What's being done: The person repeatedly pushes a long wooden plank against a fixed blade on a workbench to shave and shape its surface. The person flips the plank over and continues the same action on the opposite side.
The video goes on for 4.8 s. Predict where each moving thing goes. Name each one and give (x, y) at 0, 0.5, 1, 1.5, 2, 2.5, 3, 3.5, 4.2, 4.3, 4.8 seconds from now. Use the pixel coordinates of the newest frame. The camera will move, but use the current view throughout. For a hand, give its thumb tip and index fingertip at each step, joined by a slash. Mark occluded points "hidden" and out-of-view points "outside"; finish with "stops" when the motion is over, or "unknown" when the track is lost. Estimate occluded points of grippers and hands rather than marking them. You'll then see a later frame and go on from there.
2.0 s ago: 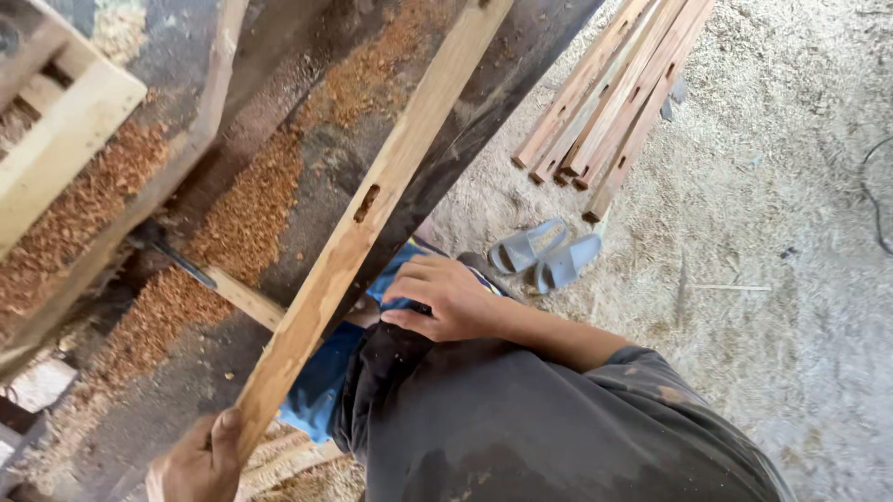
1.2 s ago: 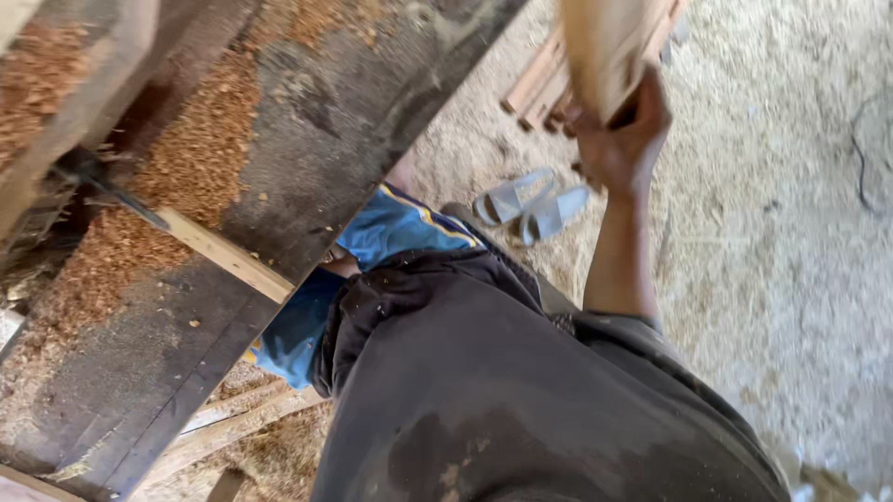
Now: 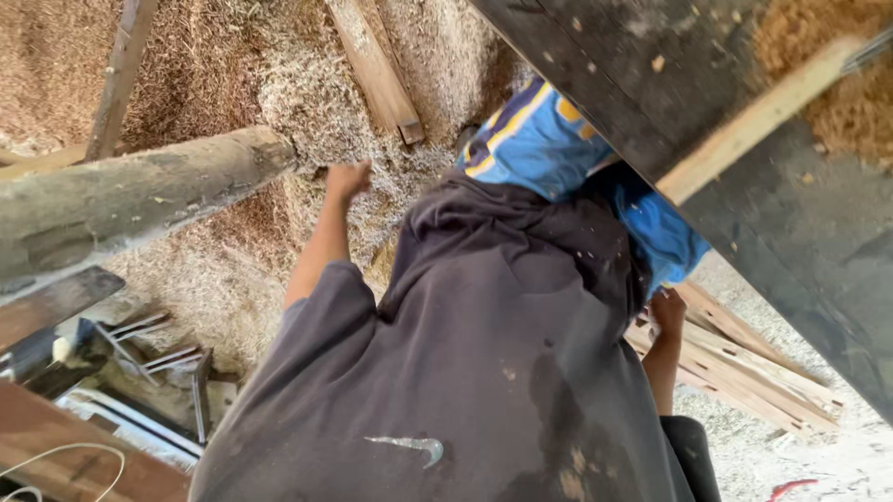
pale wooden plank with pencil marks: (366, 49) (335, 34) (295, 22) (376, 47) (336, 34) (287, 16) (387, 70) (505, 85) (608, 146) (597, 139) (570, 18)
left hand: (395, 119)/(387, 150) (404, 85)/(363, 97) (395, 111)/(438, 98) (162, 313)/(225, 299) (57, 477)/(189, 462) (346, 269)/(360, 260) (145, 8)/outside outside outside outside outside
right hand: (644, 255)/(642, 258) (645, 306)/(656, 307) (429, 127)/(439, 98) (490, 112)/(470, 126) (481, 137)/(470, 119) (537, 246)/(521, 191) (610, 370)/(611, 276) (630, 390)/(671, 305) (667, 375)/(734, 306) (660, 365)/(738, 302) (668, 339)/(733, 282)

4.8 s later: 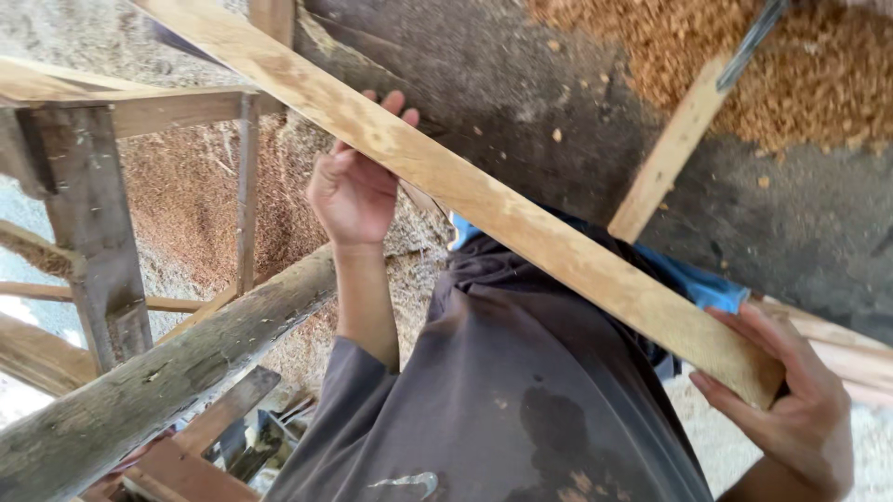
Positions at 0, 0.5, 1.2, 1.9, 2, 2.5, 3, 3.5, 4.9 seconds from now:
pale wooden plank with pencil marks: (426, 167) (453, 154) (472, 147) (386, 84) (382, 78) (386, 73) (414, 69) (423, 41) (374, 45)
left hand: (346, 156)/(367, 98) (353, 136)/(360, 111) (563, 212)/(609, 167) (522, 185)/(558, 97) (525, 184)/(553, 95) (606, 206)/(588, 109) (619, 194)/(575, 106) (653, 106)/(553, 98) (546, 173)/(519, 46)
right hand: (700, 375)/(748, 302) (743, 360)/(752, 301) outside/(761, 286) (747, 264)/(784, 232) (747, 250)/(783, 219) (741, 205)/(758, 185) (727, 216)/(762, 179) (745, 174)/(766, 142) (723, 212)/(764, 164)

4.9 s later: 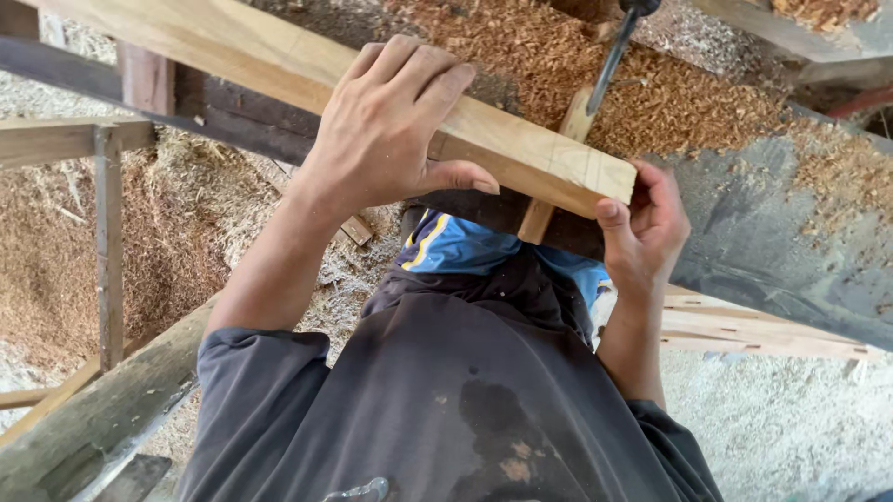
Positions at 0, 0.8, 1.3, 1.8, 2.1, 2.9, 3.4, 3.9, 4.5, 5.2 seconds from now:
pale wooden plank with pencil marks: (286, 63) (300, 63) (319, 73) (327, 76) (330, 79) (322, 85) (313, 83) stops
left hand: (470, 179)/(432, 67) (509, 163)/(441, 91) (502, 170)/(448, 94) (509, 171)/(455, 92) (507, 176)/(453, 100) (508, 181)/(450, 102) (508, 178)/(451, 102) (511, 178)/(451, 101) (508, 180)/(452, 101) (513, 173)/(445, 106)

